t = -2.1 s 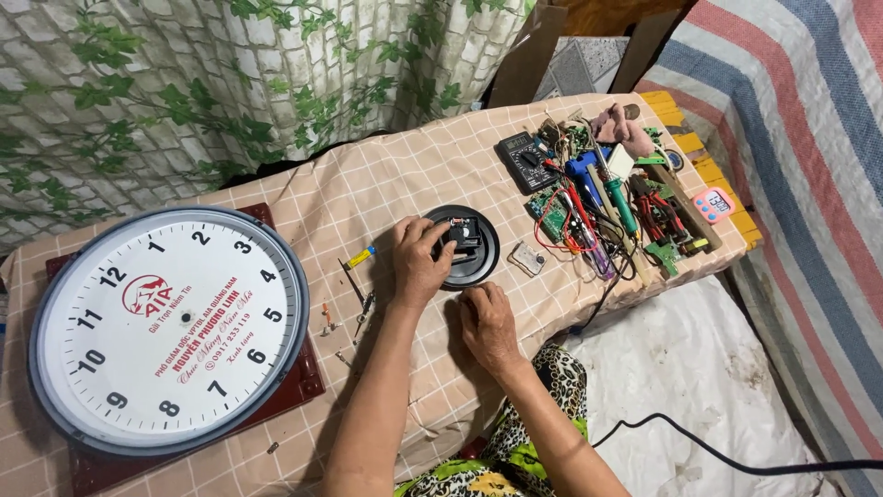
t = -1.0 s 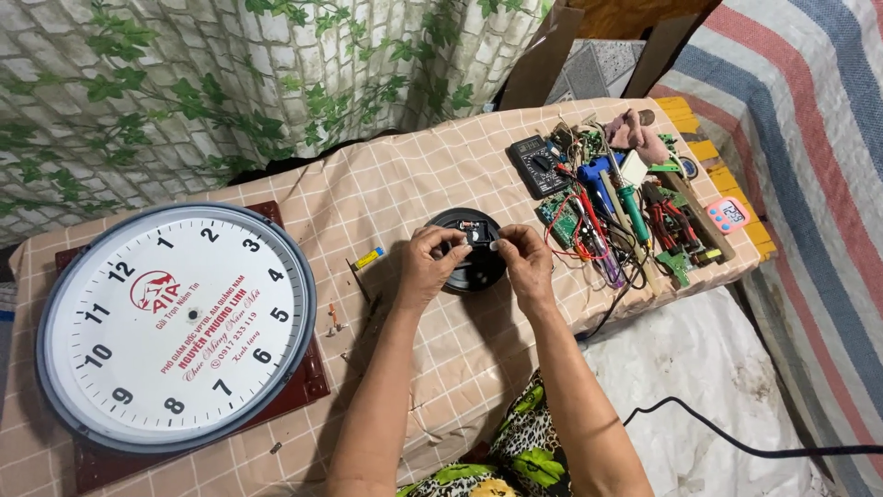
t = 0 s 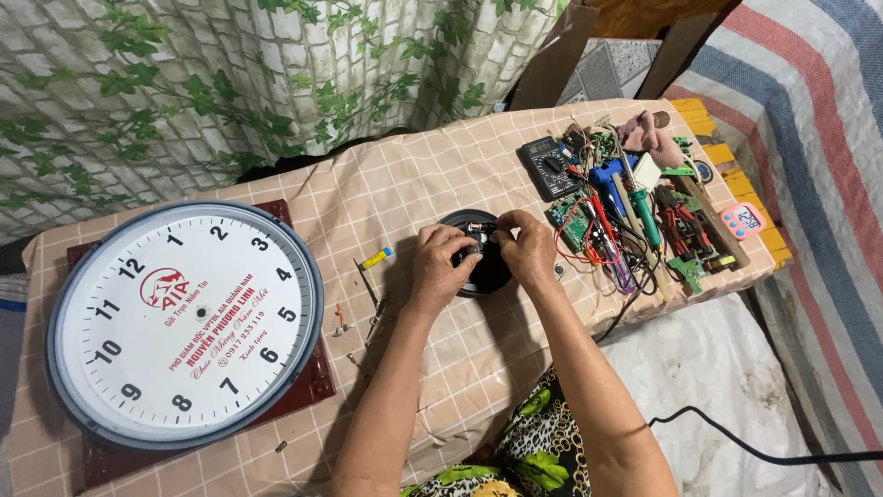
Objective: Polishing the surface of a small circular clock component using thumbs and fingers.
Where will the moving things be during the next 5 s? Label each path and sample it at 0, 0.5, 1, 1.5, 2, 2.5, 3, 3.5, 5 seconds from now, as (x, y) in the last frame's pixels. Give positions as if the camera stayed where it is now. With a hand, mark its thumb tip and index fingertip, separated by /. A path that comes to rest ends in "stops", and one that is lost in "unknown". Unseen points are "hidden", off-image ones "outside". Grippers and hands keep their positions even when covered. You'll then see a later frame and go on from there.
left hand: (480, 256)/(475, 242) (477, 253)/(473, 241) (483, 258)/(484, 234) (480, 256)/(466, 221) (474, 256)/(466, 220) (482, 255)/(467, 221) (482, 255)/(465, 222) (481, 256)/(465, 219) (475, 255)/(467, 228)
right hand: (497, 235)/(496, 224) (490, 240)/(492, 235) (495, 242)/(495, 241) (500, 229)/(503, 226) (491, 235)/(494, 232) (506, 247)/(502, 234) (527, 287)/(525, 277) (549, 292)/(563, 272) (543, 280)/(561, 261)

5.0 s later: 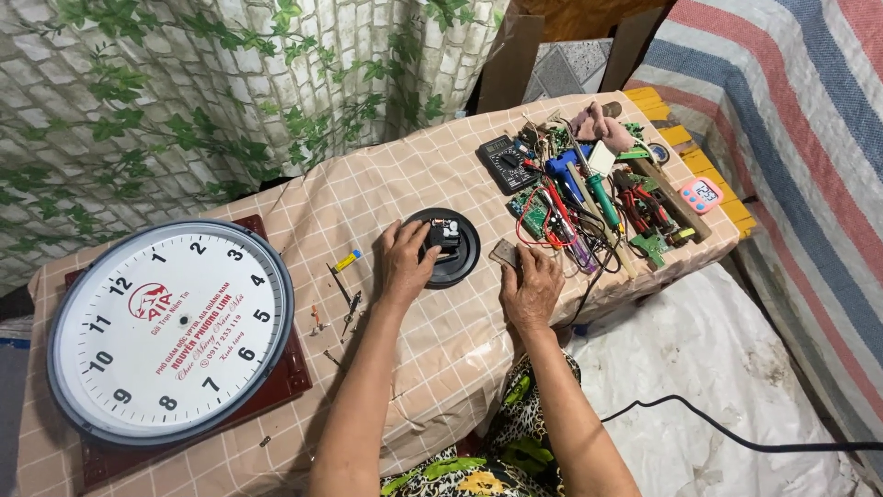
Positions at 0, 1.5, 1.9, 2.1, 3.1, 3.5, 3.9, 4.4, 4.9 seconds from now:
clear plastic movement cover: (505, 254) (506, 253) (505, 254) (504, 253) (503, 253) (463, 253) (446, 247) (437, 243) (475, 248)
left hand: (440, 248)/(429, 224) (440, 253)/(442, 208) (442, 265)/(434, 222) (441, 264)/(433, 223) (434, 263)/(429, 222) (435, 265)/(428, 222) (435, 265)/(427, 221) (437, 265)/(427, 220) (440, 261)/(427, 233)
right hand: (504, 265)/(518, 245) (504, 264)/(518, 245) (505, 265)/(518, 246) (505, 265)/(518, 246) (505, 264)/(518, 245) (463, 272)/(477, 244) (450, 265)/(459, 236) (443, 258)/(450, 230) (473, 263)/(488, 242)

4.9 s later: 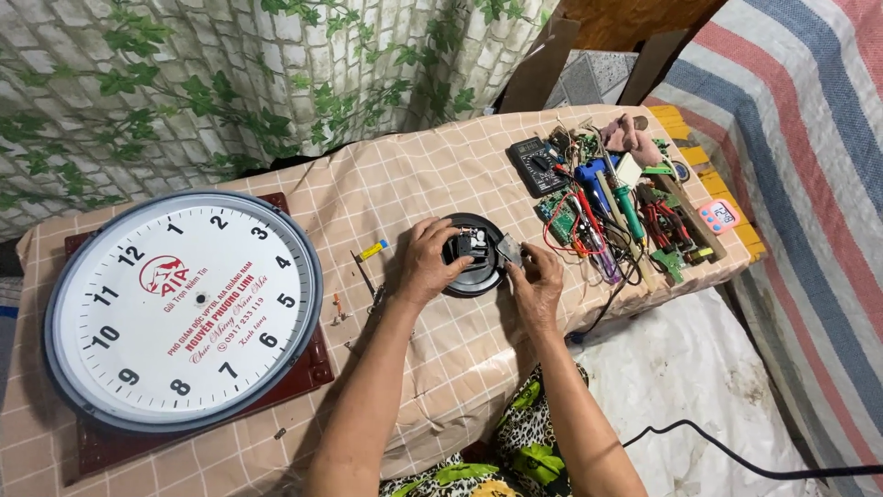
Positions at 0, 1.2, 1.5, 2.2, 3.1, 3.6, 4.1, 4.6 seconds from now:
left hand: (470, 260)/(460, 230) (469, 253)/(466, 232) (470, 254)/(468, 233) (469, 257)/(462, 226) (468, 253)/(465, 229) (467, 247)/(466, 228) (467, 243)/(469, 233) (464, 241)/(462, 228)
right hand: (505, 265)/(523, 245) (477, 249)/(470, 223) (478, 249)/(472, 228) (486, 244)/(484, 234) stops

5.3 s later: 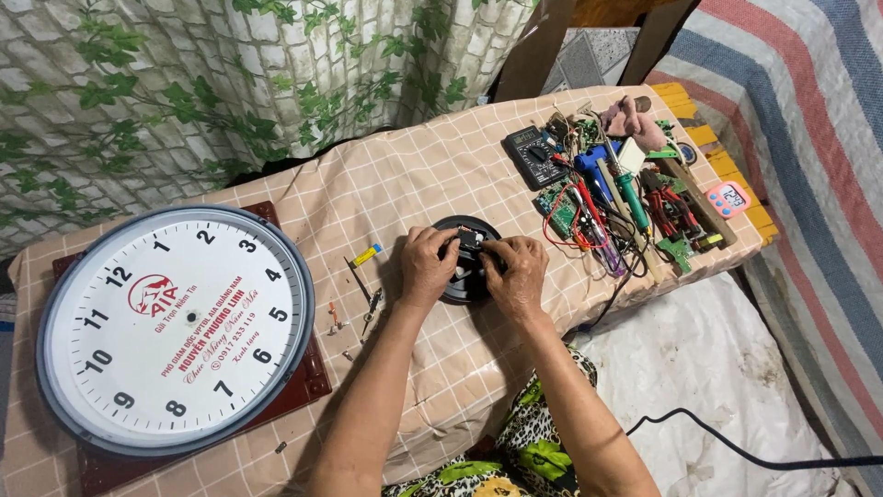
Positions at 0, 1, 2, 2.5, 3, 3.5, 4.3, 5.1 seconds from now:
clear plastic movement cover: hidden hidden (519, 254) (524, 253) (516, 246) (523, 248) (469, 239) (471, 241)
left hand: (458, 240)/(458, 230) (459, 237)/(458, 234) (451, 241)/(455, 222) (459, 267)/(455, 209) (460, 263)/(455, 208) (463, 266)/(453, 205) (462, 267)/(455, 207) (463, 264)/(466, 221)
right hand: (484, 257)/(484, 245) (482, 257)/(484, 246) (519, 265)/(527, 248) (518, 256)/(516, 236) (513, 263)/(504, 229) (511, 265)/(512, 234) (478, 263)/(483, 230) (476, 256)/(481, 228)

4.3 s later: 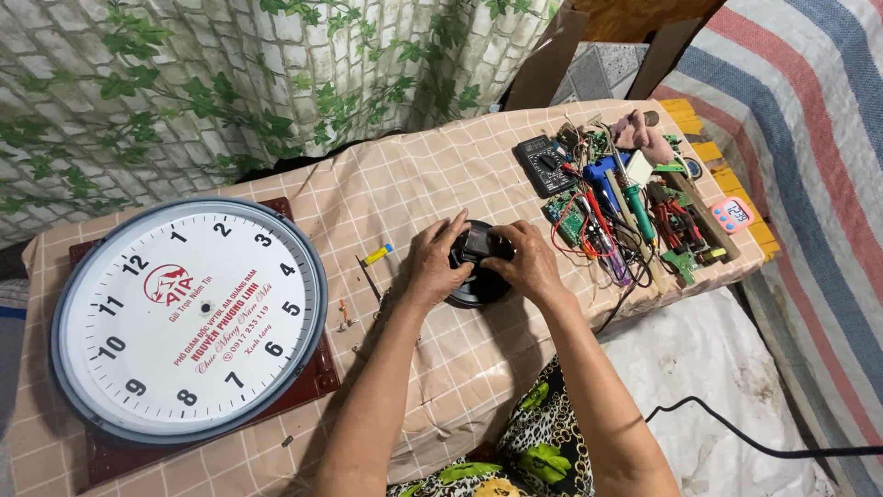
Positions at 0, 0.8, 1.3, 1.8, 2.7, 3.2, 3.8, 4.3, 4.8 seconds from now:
left hand: (471, 269)/(467, 210) (471, 267)/(477, 224) (469, 268)/(463, 213) (472, 268)/(463, 212) (464, 255)/(463, 238) (465, 253)/(464, 240) (474, 245)/(462, 243) (470, 251)/(462, 240) (471, 266)/(467, 229)

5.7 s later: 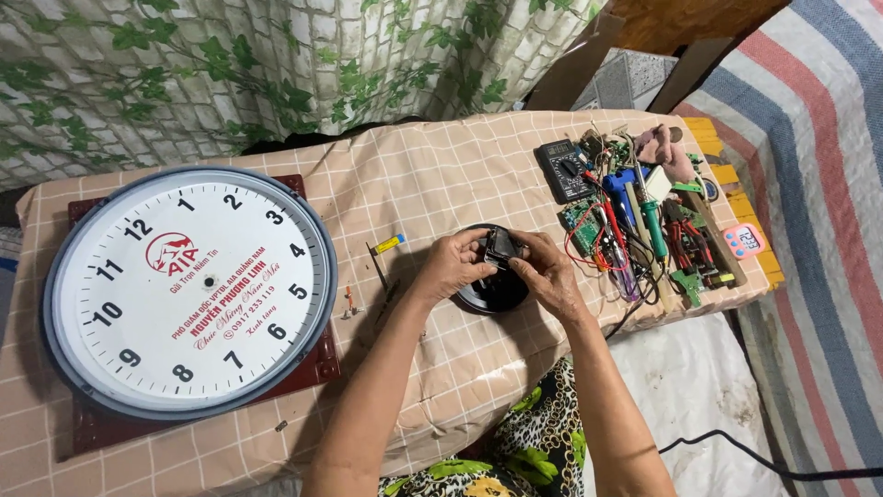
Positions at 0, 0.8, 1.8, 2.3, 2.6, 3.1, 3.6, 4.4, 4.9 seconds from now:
left hand: (499, 274)/(490, 227) (489, 250)/(489, 235) (481, 249)/(484, 238) (495, 249)/(486, 240) (491, 249)/(481, 241) (479, 245)/(474, 240) (484, 247)/(480, 242) (490, 252)/(485, 238) (495, 256)/(491, 240)
right hand: (506, 259)/(507, 230) (506, 265)/(508, 237) (503, 267)/(504, 238) (500, 266)/(501, 237) (496, 270)/(506, 234) (510, 263)/(514, 240) (508, 266)/(512, 245) (510, 266)/(510, 247) (503, 265)/(508, 252)

